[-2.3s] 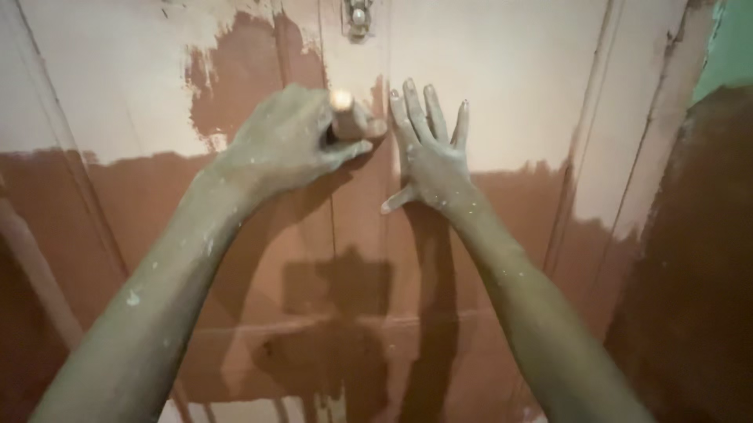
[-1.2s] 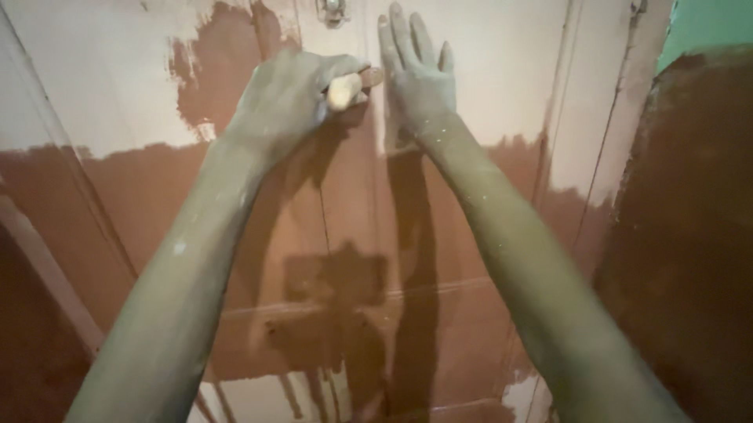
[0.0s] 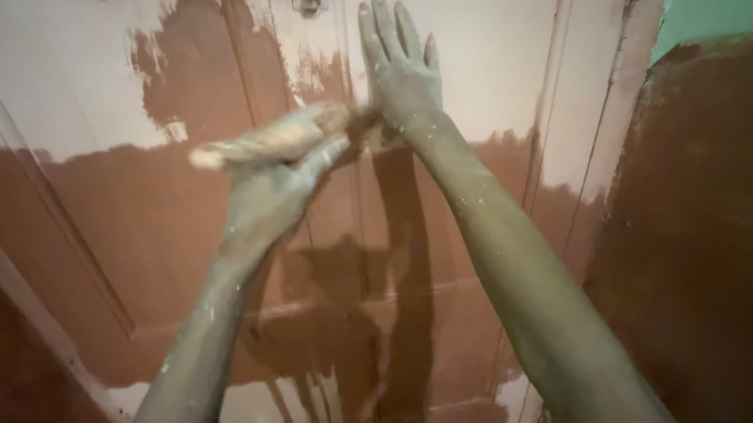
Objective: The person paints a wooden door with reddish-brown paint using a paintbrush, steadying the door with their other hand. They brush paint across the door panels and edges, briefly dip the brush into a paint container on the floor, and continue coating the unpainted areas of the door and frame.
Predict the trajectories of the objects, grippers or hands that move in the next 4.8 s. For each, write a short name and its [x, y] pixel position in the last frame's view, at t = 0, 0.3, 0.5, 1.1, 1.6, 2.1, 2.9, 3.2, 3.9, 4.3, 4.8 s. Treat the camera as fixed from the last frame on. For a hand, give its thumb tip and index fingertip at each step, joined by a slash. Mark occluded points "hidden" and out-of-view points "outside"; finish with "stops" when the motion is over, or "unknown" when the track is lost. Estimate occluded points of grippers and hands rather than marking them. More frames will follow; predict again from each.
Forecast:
wooden-handled paintbrush: [300, 132] [238, 118] [266, 100] [238, 111] [196, 101] [352, 99] [367, 92] [213, 116] [318, 148] [352, 121] [379, 80]
left hand: [333, 143]/[319, 115] [264, 104]/[245, 94] [279, 91]/[254, 83] [243, 99]/[210, 93] [205, 95]/[193, 86] [373, 97]/[351, 89] [389, 81]/[377, 82] [232, 100]/[211, 88] [316, 166]/[312, 125] [355, 164]/[332, 113] [345, 199]/[334, 135]
right hand: [374, 106]/outside [383, 150]/[372, 14] [384, 145]/[371, 8] [385, 142]/[371, 19] [383, 140]/[370, 16] [384, 104]/[367, 6] [394, 82]/[377, 10] [387, 141]/[392, 37] [348, 169]/[344, 78] [362, 110]/[362, 108] [363, 96]/[356, 70]

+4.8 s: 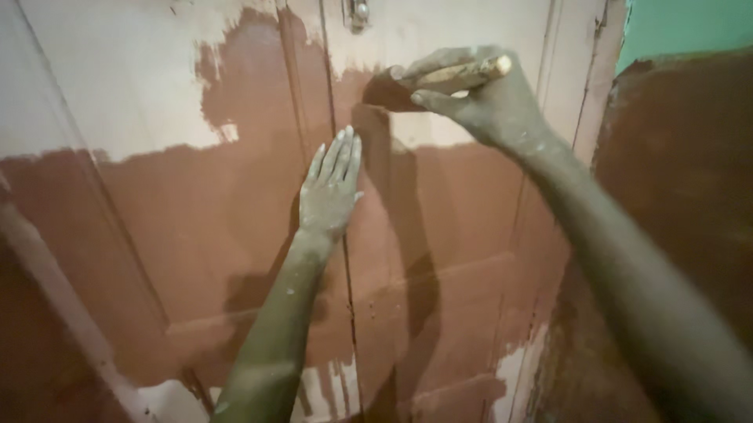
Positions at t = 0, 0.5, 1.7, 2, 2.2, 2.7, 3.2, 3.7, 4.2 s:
wooden-handled paintbrush: [426, 83] [388, 70] [437, 57] [438, 53] [435, 59] [450, 59] [413, 107] [449, 53] [437, 100]
left hand: [364, 196]/[357, 136] [358, 191]/[349, 127] [351, 177]/[324, 61] [350, 171]/[326, 58] [351, 174]/[325, 66] [349, 175]/[324, 73] stops
right hand: [413, 97]/[405, 75] [380, 83]/[372, 69] [448, 54]/[455, 43] [446, 50]/[453, 34] [447, 48]/[456, 38] [450, 78]/[463, 56] [419, 140]/[408, 120] [443, 52]/[450, 42] [434, 99]/[438, 93]

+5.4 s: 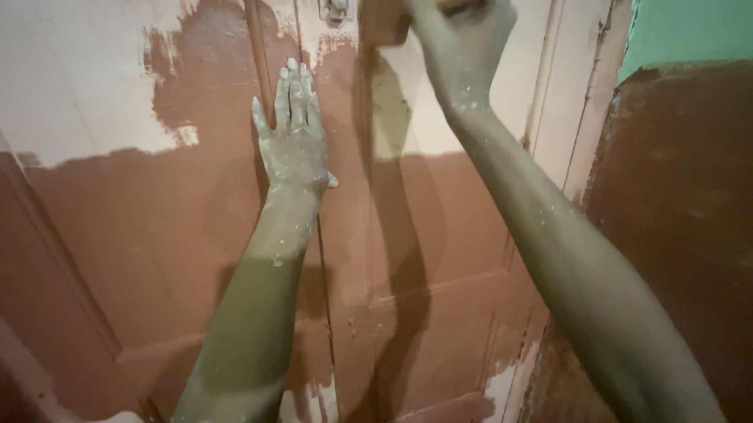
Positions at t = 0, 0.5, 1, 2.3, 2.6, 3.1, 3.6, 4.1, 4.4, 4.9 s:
wooden-handled paintbrush: [406, 12] [428, 93] [421, 114] [404, 54] [397, 57] [424, 57] [305, 60] [426, 61] [277, 90] [400, 75]
left hand: [332, 184]/[304, 78] [332, 184]/[304, 76] [335, 183]/[304, 75] [337, 189]/[277, 87] [338, 188]/[276, 86] [339, 188]/[276, 86] [326, 156]/[278, 86] [336, 188]/[273, 88] [301, 134]/[283, 91] [337, 186]/[275, 85]
right hand: outside/[438, 18] [430, 90]/[437, 87] [403, 102]/[424, 116] [412, 44]/[422, 35] [410, 50]/[419, 42] [436, 51]/[448, 37] [289, 66]/[293, 45] [407, 56]/[409, 43] [266, 98]/[269, 77] [419, 72]/[427, 65]

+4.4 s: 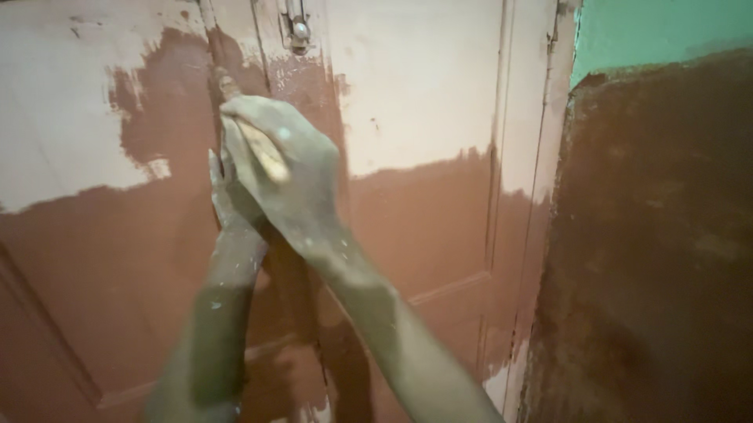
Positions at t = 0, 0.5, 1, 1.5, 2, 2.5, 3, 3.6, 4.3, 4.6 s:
wooden-handled paintbrush: [245, 120] [365, 96] [375, 80] [373, 76] [371, 81] [379, 82] [349, 202] [335, 174] [344, 104] [352, 224]
left hand: [275, 158]/[253, 118] [315, 206]/[245, 112] [320, 207]/[248, 116] [319, 209]/[249, 117] [317, 210]/[245, 115] [317, 208]/[244, 113] [308, 200]/[250, 115] [308, 208]/[241, 116] stops
right hand: [234, 128]/[236, 108] [383, 92]/[391, 85] [389, 70]/[397, 58] [389, 61]/[396, 52] [392, 69]/[399, 60] [390, 83]/[400, 69] [349, 219]/[330, 209] [340, 195]/[318, 197] [350, 127]/[333, 117] [354, 237]/[336, 230]

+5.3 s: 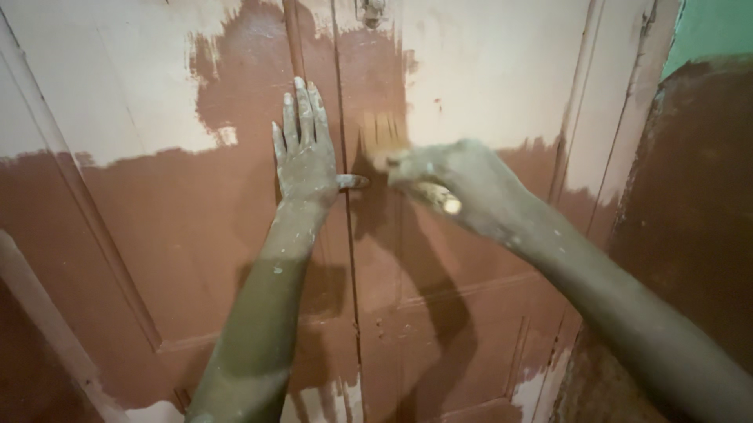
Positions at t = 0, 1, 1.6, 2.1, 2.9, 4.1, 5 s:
wooden-handled paintbrush: [406, 168] [438, 138] [450, 57] [437, 58] [436, 165] [426, 115] [405, 224]
left hand: [366, 188]/[309, 90] [352, 170]/[352, 63] [357, 180]/[347, 91] [359, 185]/[350, 73] [361, 186]/[354, 72] [349, 160]/[353, 67] [356, 163]/[355, 71]
right hand: [409, 183]/[389, 182] [422, 162]/[418, 148] [475, 42]/[477, 31] [474, 49]/[480, 38] [423, 160]/[423, 162] [403, 125]/[395, 110] [416, 252]/[392, 249]

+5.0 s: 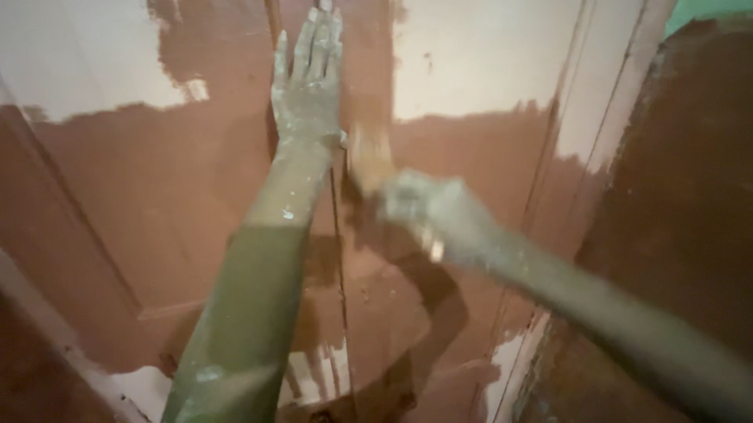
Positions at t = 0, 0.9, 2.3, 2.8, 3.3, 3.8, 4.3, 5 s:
wooden-handled paintbrush: [391, 188] [429, 286] [375, 198] [387, 198] [359, 231] [219, 100] [192, 47] [163, 16]
left hand: [341, 124]/[338, 18] [349, 145]/[345, 26] [251, 156]/[215, 49] [189, 136]/[151, 35] [186, 131]/[141, 24] [190, 145]/[145, 36] [184, 136]/[142, 32] [179, 134]/[147, 35]
right hand: [401, 218]/[377, 214] [442, 298]/[418, 285] [362, 162]/[375, 174] [371, 167]/[393, 173] [337, 238]/[349, 220] [218, 127]/[212, 117] [199, 72]/[177, 64] [176, 41]/[157, 25]

